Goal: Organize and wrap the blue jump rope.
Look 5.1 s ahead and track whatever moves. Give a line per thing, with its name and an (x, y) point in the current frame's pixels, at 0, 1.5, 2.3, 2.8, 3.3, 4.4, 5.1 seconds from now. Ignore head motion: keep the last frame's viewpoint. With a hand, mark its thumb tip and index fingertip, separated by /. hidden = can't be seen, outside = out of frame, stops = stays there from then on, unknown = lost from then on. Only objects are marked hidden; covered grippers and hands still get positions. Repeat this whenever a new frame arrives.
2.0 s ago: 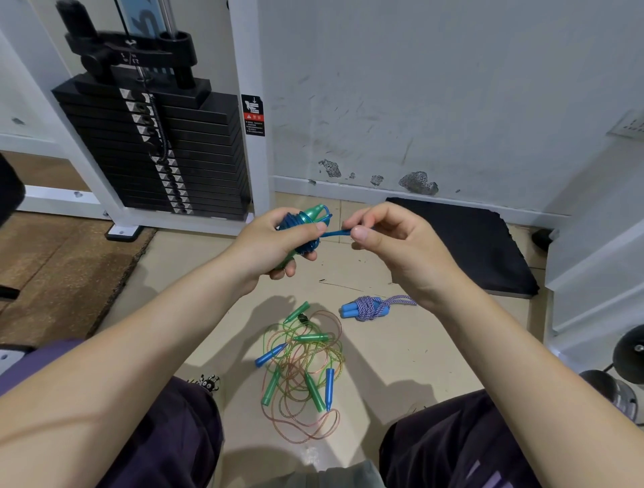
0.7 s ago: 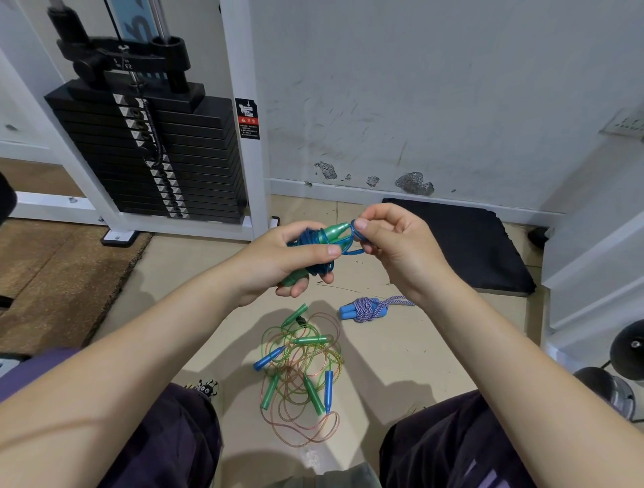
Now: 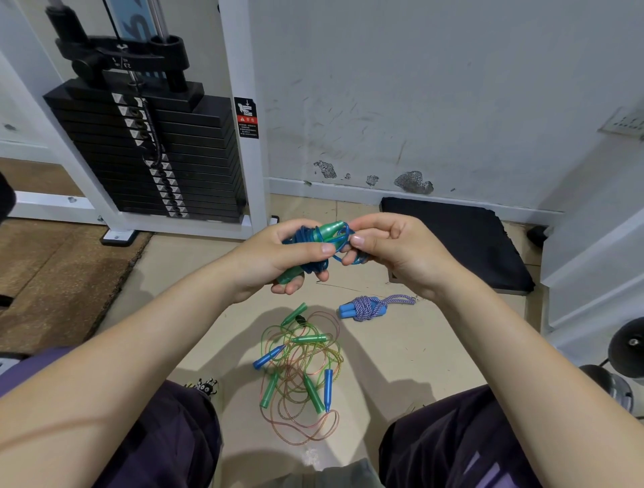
blue jump rope with green handles: (316, 239) (315, 247) (315, 245) (317, 253) (308, 247) (310, 277) (317, 266)
left hand: (334, 247)/(336, 239) (339, 261)/(342, 244) (343, 263)/(343, 246) (341, 277)/(347, 256) (332, 268)/(336, 247) (328, 303)/(327, 285) (337, 283)/(331, 273)
right hand: (353, 241)/(342, 231) (361, 241)/(348, 227) (354, 242)/(347, 237) (357, 259)/(339, 259) (353, 251)/(341, 250) (333, 279)/(341, 275) (384, 208)/(376, 221)

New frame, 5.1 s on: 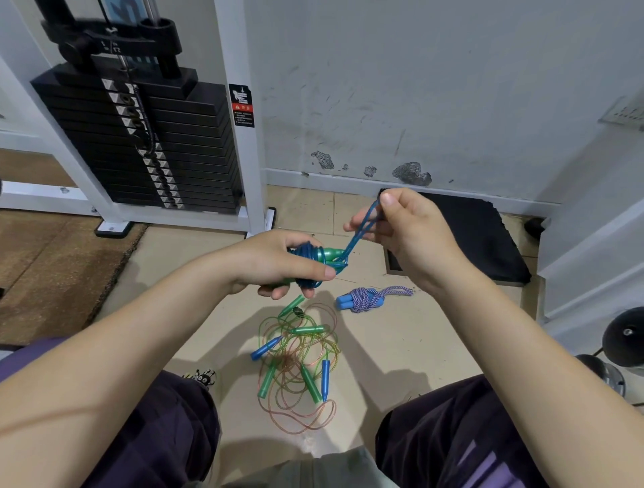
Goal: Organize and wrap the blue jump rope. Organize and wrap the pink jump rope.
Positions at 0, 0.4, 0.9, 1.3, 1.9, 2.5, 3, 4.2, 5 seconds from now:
blue jump rope with green handles: (314, 257) (307, 252) (282, 238) (294, 241) (384, 280) (377, 305) (378, 307) (378, 314) (378, 314)
pink jump rope with green handles: (296, 386) (296, 386) (296, 386) (296, 386) (296, 386) (296, 386) (296, 386) (299, 335) (327, 273)
left hand: (334, 273)/(328, 263) (329, 273)/(322, 261) (303, 257)/(291, 248) (316, 243)/(303, 250) (405, 282)/(380, 279) (387, 304)/(375, 298) (377, 308)/(366, 309) (306, 283)/(303, 283) (349, 257)/(341, 173)
right hand: (382, 197)/(374, 210) (332, 243)/(341, 251) (349, 251)/(366, 269) (375, 217)/(374, 232) (431, 193)/(432, 208) (384, 287)/(386, 290) (394, 294)/(391, 304) (305, 298)/(312, 299) (344, 207)/(337, 211)

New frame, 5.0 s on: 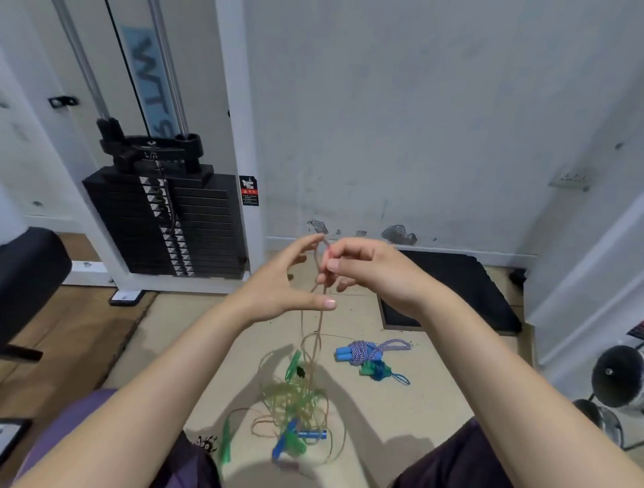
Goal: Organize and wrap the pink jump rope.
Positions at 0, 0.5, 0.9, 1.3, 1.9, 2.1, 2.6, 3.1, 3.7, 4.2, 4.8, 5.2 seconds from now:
pink jump rope with green handles: (317, 317) (304, 297) (337, 313) (322, 314) (316, 310) (318, 287) (319, 317) (314, 311) (315, 287) (314, 312) stops
left hand: (335, 306)/(326, 242) (314, 302)/(293, 318) (342, 306)/(329, 324) (312, 324)/(313, 338) (307, 327)/(307, 341) (314, 304)/(308, 321) (326, 316)/(326, 337) (307, 314)/(298, 330) (308, 310)/(294, 329) (310, 334)/(312, 345) (315, 274)/(320, 287) (313, 272)/(320, 284)
right hand: (329, 267)/(324, 271) (373, 254)/(389, 273) (341, 293)/(340, 291) (358, 284)/(359, 290) (349, 282)/(351, 297) (345, 279)/(343, 307) (323, 321)/(322, 305) (328, 313)/(333, 318) (348, 286)/(345, 300) (345, 284)/(350, 291) (332, 308)/(332, 312) (334, 325)/(333, 321)

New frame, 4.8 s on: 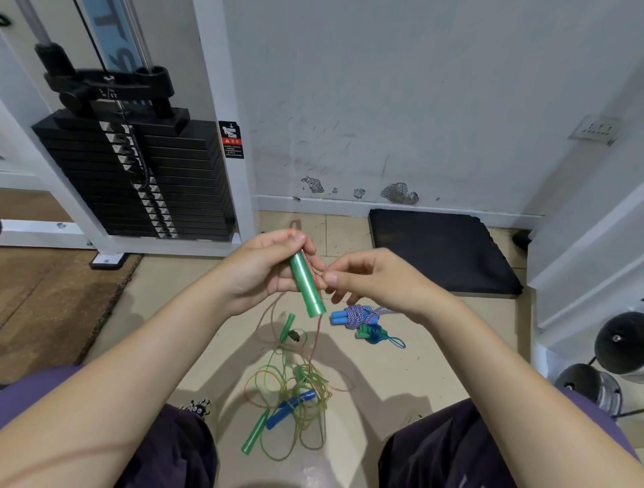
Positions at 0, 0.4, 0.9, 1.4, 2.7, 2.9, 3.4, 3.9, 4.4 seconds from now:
pink jump rope with green handles: (306, 282) (306, 281) (297, 277) (279, 262) (276, 310) (271, 320) (272, 309) (289, 306) (283, 227)
left hand: (305, 239)/(312, 254) (303, 235)/(313, 250) (330, 291)/(319, 292) (329, 273)/(317, 265) (319, 279)/(319, 295) (325, 287)/(324, 303) (316, 306)/(323, 296) (321, 315)/(327, 311) (291, 235)/(293, 249)
right hand: (326, 278)/(326, 283) (328, 298)/(327, 293) (344, 245)/(338, 242) (320, 283)/(318, 280) (336, 250)/(350, 269) (321, 267)/(334, 269) (331, 271)/(328, 275) (316, 283)/(320, 285) (356, 241)/(362, 239)

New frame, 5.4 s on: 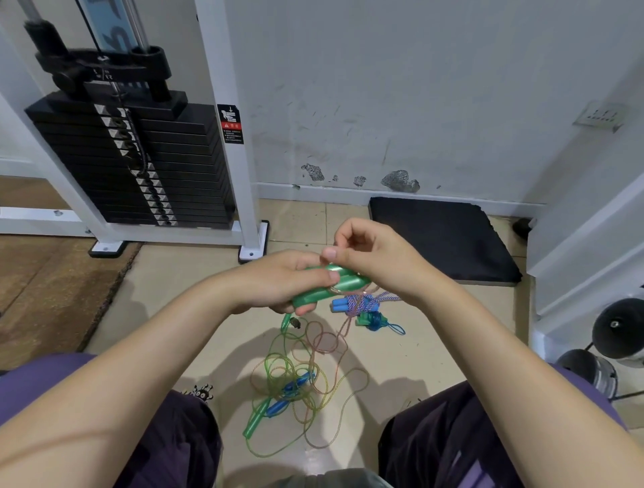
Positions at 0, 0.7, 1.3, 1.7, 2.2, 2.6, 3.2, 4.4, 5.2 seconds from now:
pink jump rope with green handles: (332, 282) (331, 267) (334, 249) (337, 250) (297, 198) (322, 269) (338, 285) (293, 196) (331, 274)
left hand: (343, 274)/(331, 288) (329, 260)/(321, 283) (332, 247)/(327, 264) (334, 252)/(329, 274) (296, 203)/(290, 226) (322, 270)/(306, 282) (342, 280)/(338, 295) (287, 193)/(287, 216) (332, 276)/(317, 283)
right hand: (323, 254)/(337, 255) (332, 236)/(334, 246) (337, 223)/(329, 230) (336, 224)/(331, 233) (323, 245)/(306, 244) (326, 241)/(341, 252) (322, 254)/(335, 249) (327, 241)/(322, 264) (330, 246)/(332, 242)

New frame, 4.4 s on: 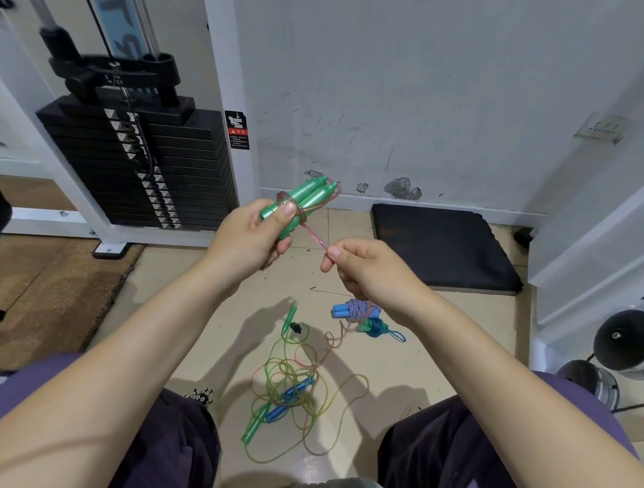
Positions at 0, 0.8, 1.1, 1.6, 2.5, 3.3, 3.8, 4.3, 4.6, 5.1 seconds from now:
pink jump rope with green handles: (299, 203) (335, 280) (335, 253) (296, 200) (336, 281) (336, 288) (293, 210) (340, 288) (341, 288) (299, 207)
left hand: (293, 200)/(292, 222) (336, 282)/(321, 289) (332, 254)/(326, 266) (291, 202)/(293, 214) (334, 284)/(321, 294) (335, 294)/(324, 312) (296, 219)/(297, 238) (335, 301)/(319, 310) (337, 302)/(325, 310) (300, 217)/(301, 236)
right hand: (332, 248)/(326, 270) (335, 252)/(337, 248) (339, 230)/(331, 241) (318, 250)/(320, 272) (329, 255)/(342, 264) (324, 258)/(346, 270) (338, 254)/(337, 254) (331, 256)/(340, 268) (329, 255)/(345, 263) (331, 257)/(328, 262)

